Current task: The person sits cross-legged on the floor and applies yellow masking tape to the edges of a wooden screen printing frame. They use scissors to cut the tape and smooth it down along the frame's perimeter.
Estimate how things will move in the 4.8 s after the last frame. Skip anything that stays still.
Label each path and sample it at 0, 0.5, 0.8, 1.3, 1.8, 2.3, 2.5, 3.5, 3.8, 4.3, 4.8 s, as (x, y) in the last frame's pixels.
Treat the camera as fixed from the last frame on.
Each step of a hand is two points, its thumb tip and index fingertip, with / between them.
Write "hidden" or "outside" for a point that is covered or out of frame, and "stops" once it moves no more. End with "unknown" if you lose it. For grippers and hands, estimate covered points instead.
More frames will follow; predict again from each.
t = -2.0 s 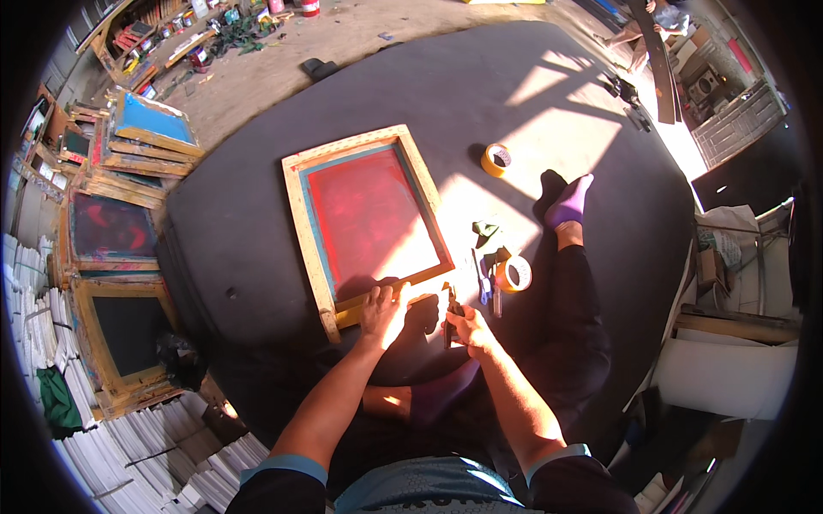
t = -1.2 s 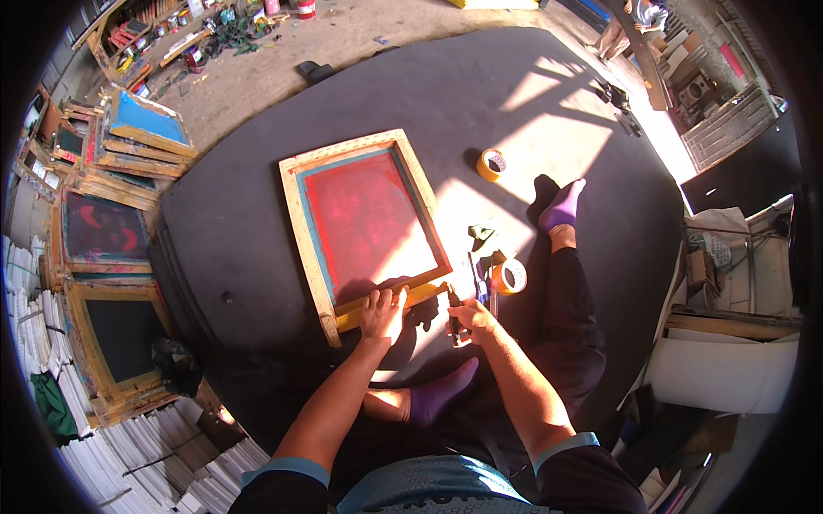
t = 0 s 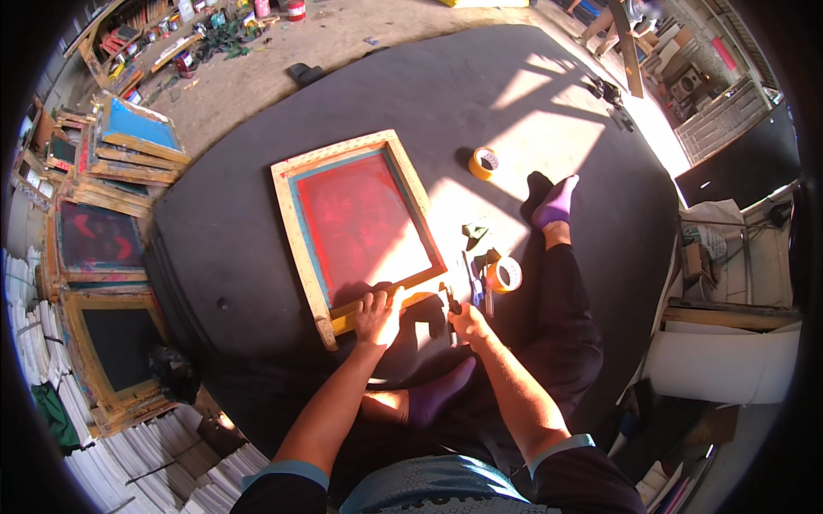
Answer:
dark-handled metal snips: (453, 308) (462, 296) (458, 285) (460, 289) (459, 300) (456, 304) (453, 305) (353, 322) (331, 329) (393, 330) (416, 329)
left hand: (402, 311)/(398, 288) (405, 309)/(403, 288) (389, 296)/(394, 284) (392, 294)/(395, 283) (404, 310)/(401, 289) (395, 310)/(397, 289) (397, 309)/(393, 284) (255, 293)/(263, 301) (179, 358)/(182, 362) (198, 326)/(203, 339) (383, 348)/(360, 308)
right hand: (448, 311)/(452, 309) (471, 310)/(474, 311) (466, 289)/(472, 294) (467, 294)/(473, 296) (459, 307)/(469, 307) (449, 307)/(462, 304) (446, 309)/(459, 305) (352, 329)/(354, 322) (331, 336)/(335, 330) (387, 335)/(393, 318) (433, 311)/(448, 282)

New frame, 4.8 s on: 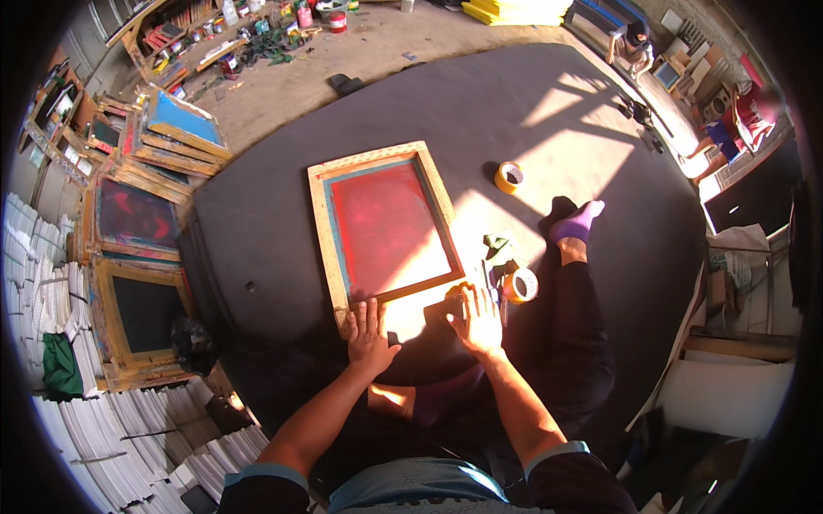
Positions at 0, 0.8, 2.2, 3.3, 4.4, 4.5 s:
wooden screen printing frame with red mesh: (386, 231) (386, 229) (368, 223) (370, 228) (374, 240) (373, 239)
dark-handled metal snips: (432, 329) (466, 331) stops
left hand: (399, 346)/(381, 305) (359, 312)/(338, 306) (381, 337)/(383, 317) (321, 267)/(303, 260) (324, 274)/(298, 266) (324, 273)/(298, 265)
right hand: (451, 316)/(467, 288) (465, 278)/(480, 266) (416, 302)/(407, 274) (372, 320)/(376, 291) (325, 255)/(312, 240) (322, 253)/(310, 238)

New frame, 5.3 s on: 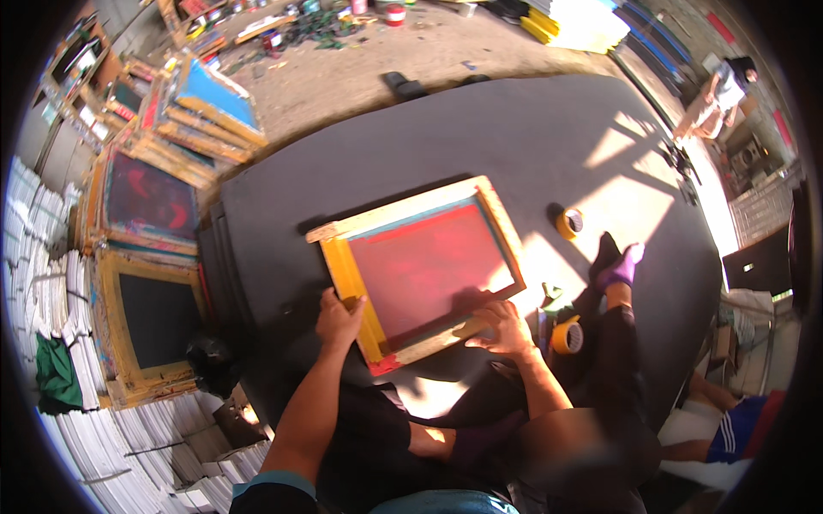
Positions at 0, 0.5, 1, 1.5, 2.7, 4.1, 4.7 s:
yellow tape roll: (567, 338) (567, 338) (555, 334) (580, 338) (560, 387) (546, 383) (551, 391)
left hand: (364, 299)/(331, 290) (343, 287)/(318, 271) (446, 331)/(451, 305) (466, 348)/(463, 334) (520, 365)/(524, 325) (512, 363)/(518, 330) (515, 380)/(518, 335)
right hand: (464, 341)/(473, 310) (456, 335)/(469, 319) (541, 317)/(563, 322) (558, 341)/(588, 314) (580, 371)/(591, 351) (570, 350)/(570, 353) (553, 359)/(551, 358)

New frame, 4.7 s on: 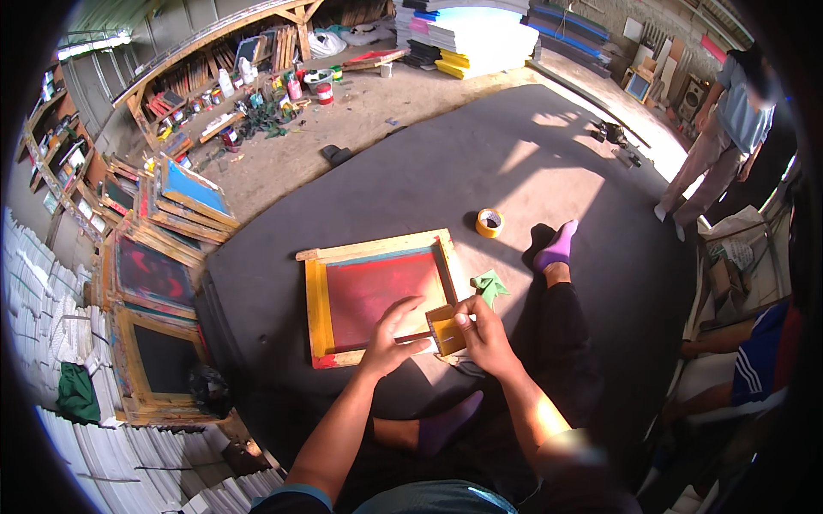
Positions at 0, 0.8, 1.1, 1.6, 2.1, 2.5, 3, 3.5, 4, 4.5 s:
yellow tape roll: (446, 330) (383, 359) (396, 355) (399, 357) (421, 361) (416, 361) (407, 367) (404, 362) (417, 364) (477, 348)
blue utility knife: (486, 324) (486, 324) (486, 324) (484, 320) (483, 318) (498, 298) (500, 306) stops
slim red and black hand tool: (498, 331) (498, 331) (498, 331) (498, 331) (507, 311) (511, 302) (514, 316) stops
left hand: (433, 340)/(427, 304) (370, 347)/(365, 346) (379, 346)/(376, 345) (379, 349)/(377, 350) (401, 352)/(400, 353) (396, 352)/(394, 355) (386, 360)/(385, 360) (380, 360)/(380, 361) (392, 361)/(393, 362) (361, 354)/(361, 355)
right hand: (458, 314)/(461, 316) (447, 357)/(458, 343) (454, 375)/(462, 355) (499, 330)/(511, 324) (478, 334)/(488, 323) (489, 317)/(502, 305) (431, 353)/(436, 338) (422, 383)/(423, 348) (430, 374)/(426, 354) (475, 358)/(467, 343)

